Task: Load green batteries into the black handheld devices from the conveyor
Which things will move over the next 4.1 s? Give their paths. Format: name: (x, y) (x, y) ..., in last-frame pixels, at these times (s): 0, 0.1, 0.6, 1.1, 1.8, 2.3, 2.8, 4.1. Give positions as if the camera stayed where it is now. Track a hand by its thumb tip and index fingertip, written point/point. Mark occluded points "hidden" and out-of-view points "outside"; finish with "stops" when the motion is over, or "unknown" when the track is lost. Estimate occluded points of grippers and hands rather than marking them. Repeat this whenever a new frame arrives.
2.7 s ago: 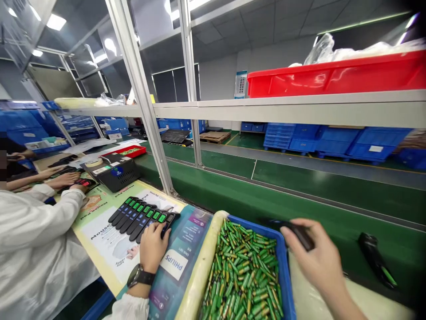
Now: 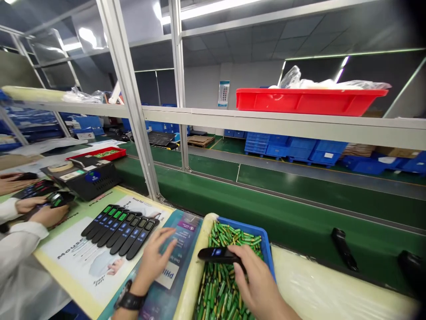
black handheld device: (220, 255) (234, 259) (289, 218) (306, 234) stops
black handheld device: (142, 238) (151, 231) (152, 230) (221, 259) (263, 232) (287, 221) (311, 237) (311, 237)
black handheld device: (134, 236) (134, 236) (134, 236) (134, 236) (154, 232) (205, 247) (246, 265) (345, 248)
black handheld device: hidden hidden hidden hidden hidden (145, 237) (145, 237) (237, 258)
left hand: (172, 242)/(175, 233) (158, 235)/(156, 226) (151, 235)/(149, 229) (207, 265)/(217, 254) (154, 240)/(153, 234) (189, 255)/(196, 243) (167, 243)/(163, 227) (169, 236)/(170, 226)
right hand: (238, 269)/(229, 251) (244, 275)/(238, 255) (288, 215)/(292, 214) (244, 251)/(241, 229) (265, 237)/(266, 225) (279, 220)/(288, 214) (241, 282)/(237, 262) (251, 273)/(244, 255)

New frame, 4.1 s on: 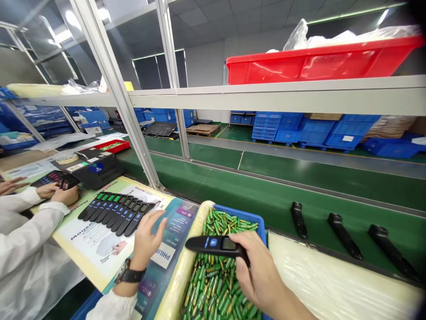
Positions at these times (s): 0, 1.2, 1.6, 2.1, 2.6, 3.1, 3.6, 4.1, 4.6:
black handheld device: (218, 246) (295, 223) (295, 223) (295, 223) (295, 223) (295, 223) (295, 223) hidden hidden
black handheld device: (136, 220) (197, 246) (219, 239) (256, 209) (275, 214) (270, 209) (249, 219) (219, 243) (211, 252)
black handheld device: hidden (124, 220) (135, 213) (138, 212) (142, 211) (144, 211) (168, 232) stops
left hand: (164, 222)/(165, 214) (183, 244)/(192, 234) (139, 217)/(137, 209) (136, 216)/(135, 210) (138, 216)/(138, 210) (139, 216)/(139, 210) (176, 223)/(177, 212) (201, 227)/(205, 216) (195, 233)/(203, 227)
right hand: (237, 260)/(230, 242) (213, 262)/(203, 240) (231, 237)/(228, 225) (261, 218)/(263, 210) (268, 227)/(271, 215) (283, 206)/(279, 211) (259, 213)/(261, 233) (233, 236)/(223, 246) (227, 246)/(214, 255)

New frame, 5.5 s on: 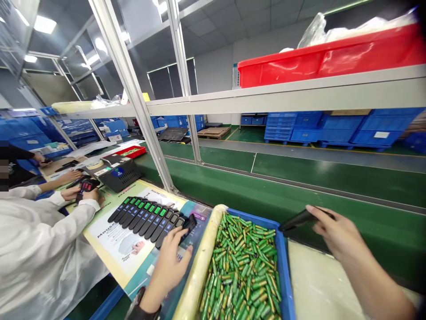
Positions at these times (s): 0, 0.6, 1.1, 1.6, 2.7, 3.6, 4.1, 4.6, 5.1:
black handheld device: (306, 218) (327, 229) (327, 229) (327, 229) (327, 229) (327, 229) hidden hidden hidden
black handheld device: (186, 228) (200, 248) (229, 254) (320, 212) (403, 242) (403, 242) (403, 242) (403, 242) hidden
black handheld device: (174, 226) (174, 226) (177, 227) (188, 225) (309, 214) (425, 266) stops
black handheld device: hidden hidden hidden (174, 221) (176, 221) (251, 250) (320, 216) outside outside
black handheld device: hidden hidden hidden hidden hidden (186, 236) (186, 232) (215, 254) (236, 250)
left hand: (189, 246)/(190, 231) (188, 241)/(189, 241) (181, 232)/(175, 224) (183, 232)/(182, 223) (173, 227)/(171, 221) (189, 241)/(187, 230) (185, 240)/(185, 233) (202, 254)/(210, 245) (182, 232)/(180, 221)
right hand: (304, 207)/(308, 210) (239, 266)/(235, 227) (242, 261)/(235, 246) (305, 211)/(312, 216) (292, 213)/(295, 210) (244, 269)/(238, 245) (316, 211)/(318, 210) (249, 249)/(241, 227) (246, 248)/(239, 236)

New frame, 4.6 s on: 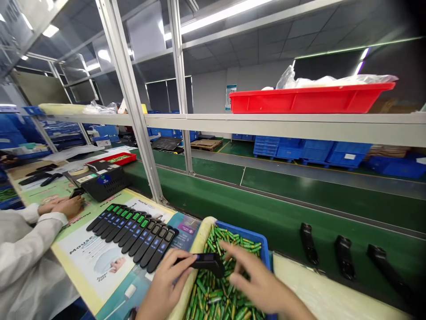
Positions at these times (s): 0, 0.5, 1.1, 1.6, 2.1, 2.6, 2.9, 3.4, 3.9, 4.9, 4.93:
black handheld device: (203, 262) (222, 260) (295, 226) (343, 252) stops
black handheld device: (162, 250) (167, 246) (192, 248) (234, 257) (286, 222) (425, 282) stops
black handheld device: (154, 247) (154, 247) (154, 247) (154, 247) (175, 245) (213, 265) (219, 259) (287, 229) (264, 241) (288, 227) (288, 227)
black handheld device: hidden hidden hidden hidden hidden (163, 246) (163, 246) (169, 242) (171, 242) (178, 246) (177, 246)
left hand: (189, 269)/(197, 259) (169, 247)/(167, 235) (182, 256)/(186, 244) (180, 258)/(182, 239) (172, 252)/(171, 244) (196, 271)/(207, 260) (174, 249)/(171, 235) (167, 246)/(166, 240) (170, 247)/(169, 240) (171, 251)/(172, 241) (172, 251)/(173, 241)
right hand: (235, 262)/(229, 240) (233, 261)/(226, 249) (290, 228)/(302, 227) (232, 278)/(227, 255) (281, 221)/(286, 217) (236, 257)/(231, 232) (227, 276)/(220, 256) (282, 217)/(286, 223) (255, 244)/(261, 231) (290, 228)/(296, 230) (291, 228)/(297, 232)

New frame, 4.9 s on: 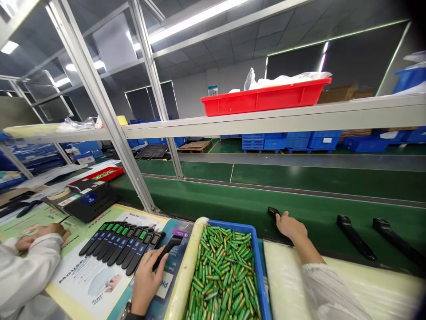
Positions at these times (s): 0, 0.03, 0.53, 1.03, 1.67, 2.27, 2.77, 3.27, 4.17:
black handheld device: (274, 213) (275, 214) (295, 215) (297, 225) (297, 225) (297, 225) (297, 225) (297, 225) hidden
black handheld device: (168, 252) (167, 251) (170, 258) (199, 241) (256, 209) (273, 217) (279, 220) stops
black handheld device: (152, 245) (152, 245) (152, 245) (152, 245) (157, 246) (157, 246) (181, 242) (196, 260) (277, 212)
black handheld device: hidden hidden hidden hidden hidden hidden (140, 250) (140, 250) (153, 241)
left hand: (166, 258)/(166, 248) (167, 258)/(167, 248) (170, 264)/(173, 251) (169, 253)/(169, 242) (157, 249)/(155, 241) (158, 250)/(157, 241) (175, 253)/(179, 240) (186, 267)/(194, 255) (153, 246)/(152, 238)
right hand: (276, 214)/(283, 215) (278, 214)/(283, 217) (287, 212)/(299, 208) (216, 261)/(209, 242) (261, 203)/(263, 204) (266, 205)/(274, 205) (276, 212)/(282, 206) (201, 277)/(192, 258) (272, 209)/(281, 211)

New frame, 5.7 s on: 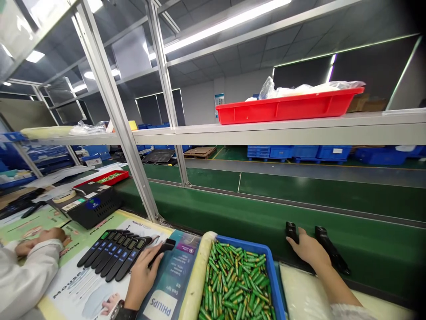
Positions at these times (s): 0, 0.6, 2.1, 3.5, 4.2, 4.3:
black handheld device: (292, 233) (411, 281) (411, 281) (411, 281) hidden hidden
black handheld device: (162, 252) (219, 259) (362, 266) stops
black handheld device: (131, 259) (131, 259) (213, 277) (296, 231) (319, 250) (319, 250)
black handheld device: hidden hidden (126, 260) (156, 250) (212, 263) (221, 254)
left hand: (161, 257)/(163, 247) (152, 255)/(148, 248) (190, 270)/(193, 256) (155, 253)/(156, 242) (144, 251)/(134, 244) (136, 254)/(124, 250)
right hand: (289, 231)/(298, 227) (236, 278)/(228, 260) (225, 292)/(214, 273) (295, 228)/(304, 230) (228, 272)/(220, 258) (233, 260)/(228, 246)

